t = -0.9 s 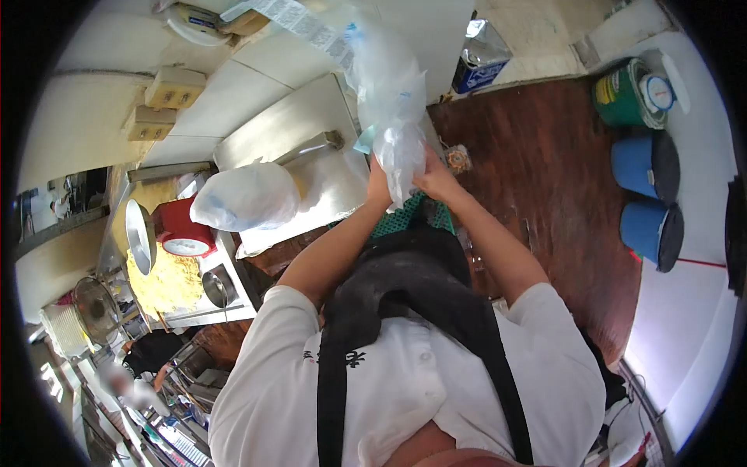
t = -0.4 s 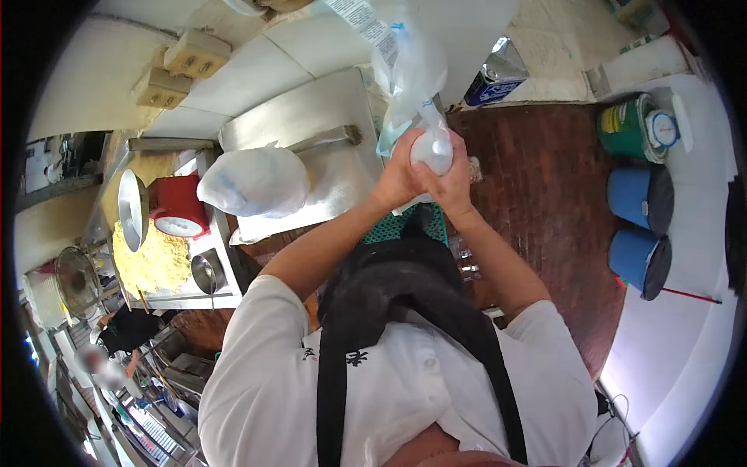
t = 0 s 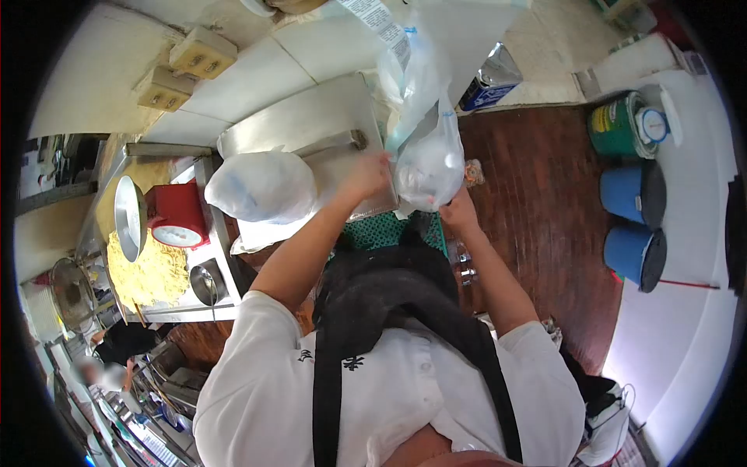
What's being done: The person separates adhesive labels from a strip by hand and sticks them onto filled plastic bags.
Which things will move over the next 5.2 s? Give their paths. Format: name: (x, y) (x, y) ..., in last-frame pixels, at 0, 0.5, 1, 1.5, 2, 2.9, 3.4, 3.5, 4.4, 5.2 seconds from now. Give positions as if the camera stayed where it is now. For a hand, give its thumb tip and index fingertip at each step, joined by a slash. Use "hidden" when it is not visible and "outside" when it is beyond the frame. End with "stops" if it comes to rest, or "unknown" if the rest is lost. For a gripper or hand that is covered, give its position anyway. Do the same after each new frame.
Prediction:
strip of adhesive labels on blue backing: (379, 21) (379, 21) (375, 13) (321, 70) (298, 144) (329, 156) (336, 144) (336, 153) (363, 14) (363, 14)
small white adhesive label: hidden hidden hidden hidden hidden hidden hidden (335, 190) (295, 193) hidden
left hand: (396, 176)/(388, 152) (373, 140)/(371, 134) (399, 111)/(389, 91) (345, 129)/(355, 128) (310, 193)/(315, 175) (312, 192)/(323, 171) (312, 190)/(322, 170) (311, 192)/(320, 172) (222, 454)/(228, 451) (213, 201)/(206, 186)
right hand: (432, 202)/(448, 171) (411, 260)/(414, 248) (380, 209)/(384, 190) (371, 182)/(387, 145) (316, 216)/(326, 163) (317, 179)/(326, 169) (318, 183)/(326, 172) (325, 177)/(331, 167) (300, 196)/(306, 190) (262, 205)/(254, 195)

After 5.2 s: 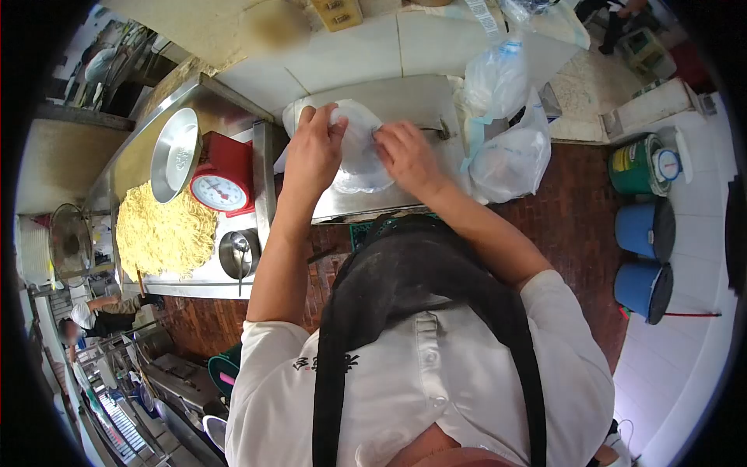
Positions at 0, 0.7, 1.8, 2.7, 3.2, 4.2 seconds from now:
clear plastic bag with blue print: (357, 146) (360, 145) (520, 222) (539, 158) (506, 152) hidden
left hand: (344, 121)/(334, 108) (342, 114)/(338, 101) (482, 114)/(499, 122) (540, 168)/(526, 116) (517, 176)/(499, 146) (445, 229)/(442, 222)
right hand: (378, 150)/(377, 135) (385, 165)/(396, 133) (535, 153)/(528, 146) (567, 164)/(573, 132) (510, 173)/(530, 142) (530, 197)/(528, 198)

